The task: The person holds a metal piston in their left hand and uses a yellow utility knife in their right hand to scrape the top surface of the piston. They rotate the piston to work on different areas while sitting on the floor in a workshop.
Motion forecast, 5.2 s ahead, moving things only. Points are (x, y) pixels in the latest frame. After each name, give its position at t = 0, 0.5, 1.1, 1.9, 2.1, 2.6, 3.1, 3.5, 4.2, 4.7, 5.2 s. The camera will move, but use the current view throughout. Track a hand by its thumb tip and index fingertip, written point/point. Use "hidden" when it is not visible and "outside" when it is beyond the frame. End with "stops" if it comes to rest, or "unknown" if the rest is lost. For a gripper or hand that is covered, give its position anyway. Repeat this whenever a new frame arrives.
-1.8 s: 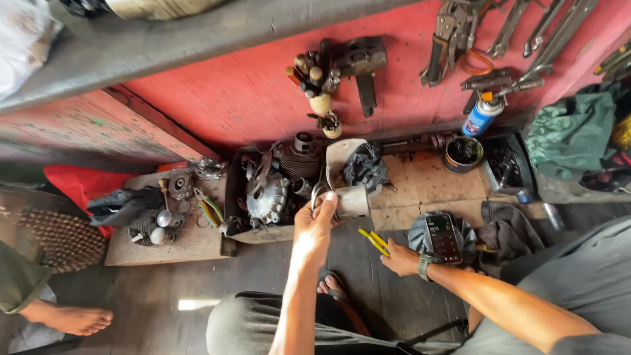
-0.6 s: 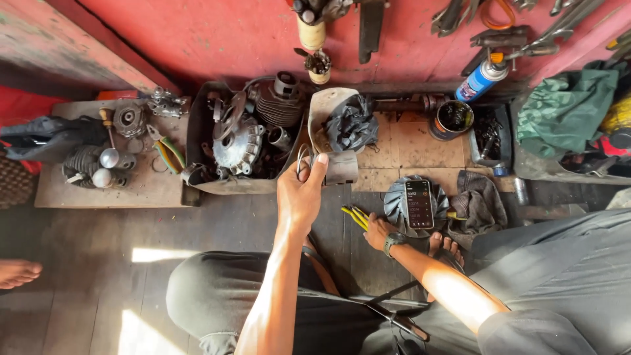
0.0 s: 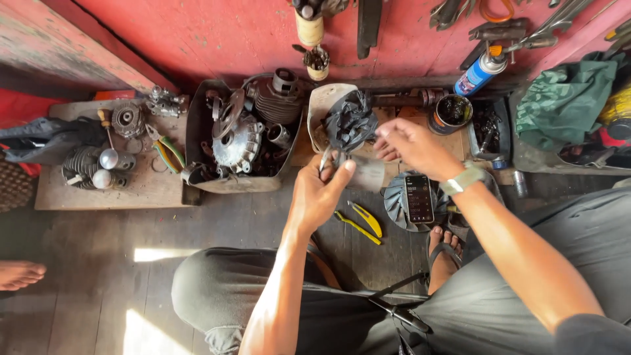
metal piston: (363, 174) (398, 198) (403, 191) (381, 195) (371, 187) (369, 192) (372, 191) (372, 186) (338, 173) stops
thin metal piston ring: (329, 160) (374, 172) (400, 152) (393, 164) (393, 173) (399, 181) (435, 148) (405, 168) hidden hidden (361, 184)
thin metal piston ring: (326, 164) (361, 180) (364, 179) (380, 173) (382, 179) (379, 189) (380, 186) (377, 179) hidden hidden hidden
left hand: (350, 166)/(328, 181) (396, 193)/(360, 201) (393, 189)/(369, 151) (363, 173)/(379, 151) (383, 195)/(372, 154) (402, 214)/(376, 161) (405, 211)/(380, 160) (402, 200)/(374, 155) (371, 166)/(330, 151) (367, 164)/(332, 149) (367, 161)/(335, 149)
right hand: (384, 132)/(376, 132) (391, 177)/(376, 154) (421, 156)/(413, 157) (417, 166)/(408, 165) (413, 175)/(406, 171) (421, 188)/(411, 184) (434, 161)/(435, 153) (422, 173)/(404, 175) (368, 161)/(368, 162) (363, 194)/(364, 193) (368, 194)/(361, 191)

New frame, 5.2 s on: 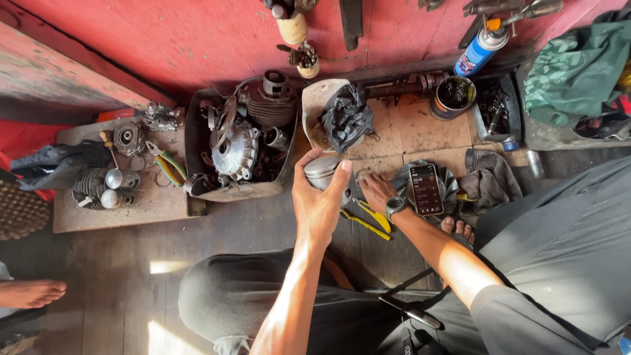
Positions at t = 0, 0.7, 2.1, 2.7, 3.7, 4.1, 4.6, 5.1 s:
metal piston: (326, 177) (316, 171) (314, 170) (310, 175) (338, 193) (362, 190) (386, 188) (385, 188)
large yellow utility knife: (377, 216) (377, 216) (377, 216) (377, 216) (378, 122) (481, 93) (515, 155) (517, 165)
black smartphone: (426, 189) (424, 176) (375, 80) (377, 93) stops
left hand: (355, 162)/(324, 151) (334, 151)/(308, 144) (324, 151)/(305, 145) (313, 156)/(301, 146) (292, 175)/(336, 153) (331, 173)/(364, 150) (355, 181)/(381, 146) (378, 196)/(381, 148)
right hand: (372, 188)/(365, 186) (406, 192)/(442, 179) (379, 104)/(392, 84) (366, 189)/(367, 182) (375, 136)/(379, 106) (478, 115)/(462, 65) (487, 155)/(471, 133) (483, 168)/(472, 153)

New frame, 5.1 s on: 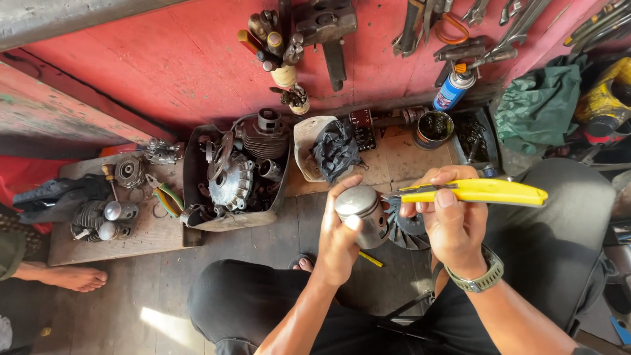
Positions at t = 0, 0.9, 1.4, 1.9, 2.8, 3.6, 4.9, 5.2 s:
metal piston: (363, 215) (370, 207) (365, 201) (362, 203) (360, 201) (355, 199) (361, 201) (362, 203)
large yellow utility knife: (471, 192) (470, 176) (445, 189) (441, 190) (443, 194) (437, 199) (451, 187) (453, 192)
left hand: (356, 222)/(359, 178) (372, 214)/(349, 168) (384, 213)/(359, 171) (381, 212)/(356, 173) (382, 209)/(356, 174) (377, 208)/(350, 171) (380, 211)/(356, 174) (383, 213)/(356, 174)
right hand: (444, 195)/(435, 182) (445, 174)/(428, 167) (408, 192)/(406, 181) (404, 194)/(402, 183) (404, 192)/(406, 183) (400, 195)/(398, 187) (401, 187)/(408, 176) (401, 191)/(408, 183)

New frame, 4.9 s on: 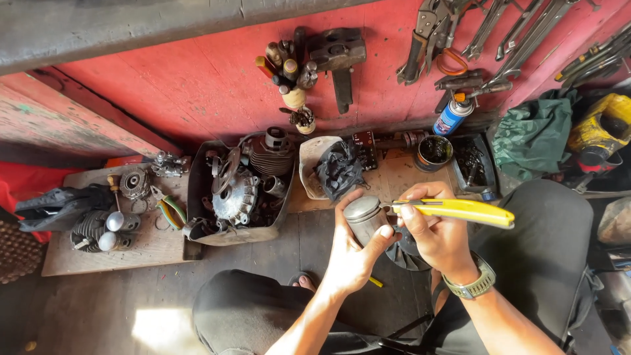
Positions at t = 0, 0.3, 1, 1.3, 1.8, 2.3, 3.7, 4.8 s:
large yellow utility knife: (456, 210) (458, 215) (449, 228) (449, 231) (453, 227) (457, 221) (456, 228) (459, 222)
right hand: (407, 208)/(414, 198) (408, 213)/(414, 205) (402, 221)/(409, 213) (400, 225)/(406, 213) (404, 218)/(412, 208) (406, 212)/(414, 204) (404, 219)/(411, 208) (409, 213)/(413, 204)

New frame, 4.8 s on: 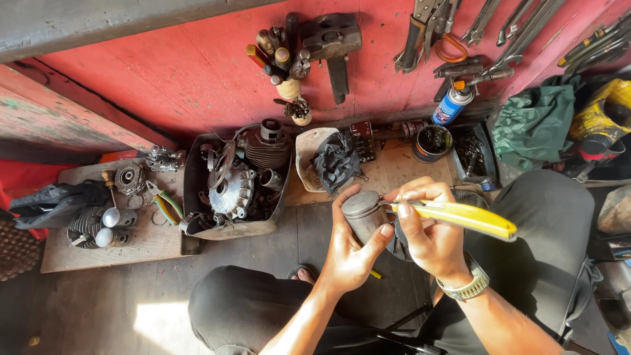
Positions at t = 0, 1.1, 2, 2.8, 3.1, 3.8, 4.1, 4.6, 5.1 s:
right hand: (405, 207)/(410, 197) (402, 204)/(403, 196) (400, 211)/(396, 202) (398, 208)/(394, 205) (395, 211)/(390, 202) (400, 205)/(397, 203) (399, 206)/(400, 203) (393, 214)/(393, 209) (403, 209)/(396, 204)

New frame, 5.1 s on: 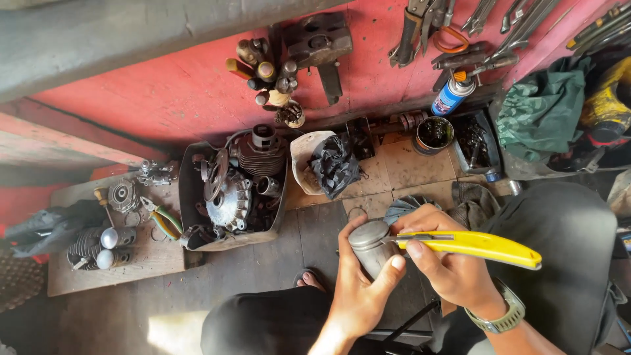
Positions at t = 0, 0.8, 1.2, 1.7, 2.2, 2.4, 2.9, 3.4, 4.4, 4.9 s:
metal piston: (375, 247) (386, 260) (384, 254) (377, 250) (376, 250) (375, 250) (378, 254) (381, 253) stops
large yellow utility knife: (469, 245) (491, 253) (486, 256) (481, 248) (485, 248) (478, 257) (477, 262) (481, 256) stops
left hand: (400, 260)/(368, 217) (414, 275)/(374, 224) (411, 270)/(375, 218) (404, 267)/(364, 215) (404, 268)/(363, 214) (409, 272)/(367, 217) stops
right hand: (412, 244)/(404, 236) (429, 254)/(423, 246) (425, 256)/(416, 246) (417, 248)/(415, 239) (420, 245)/(418, 237) (414, 254)/(414, 243) (414, 258)/(415, 250) (422, 257)/(421, 257) (414, 255)/(417, 254) (416, 256)/(421, 253)

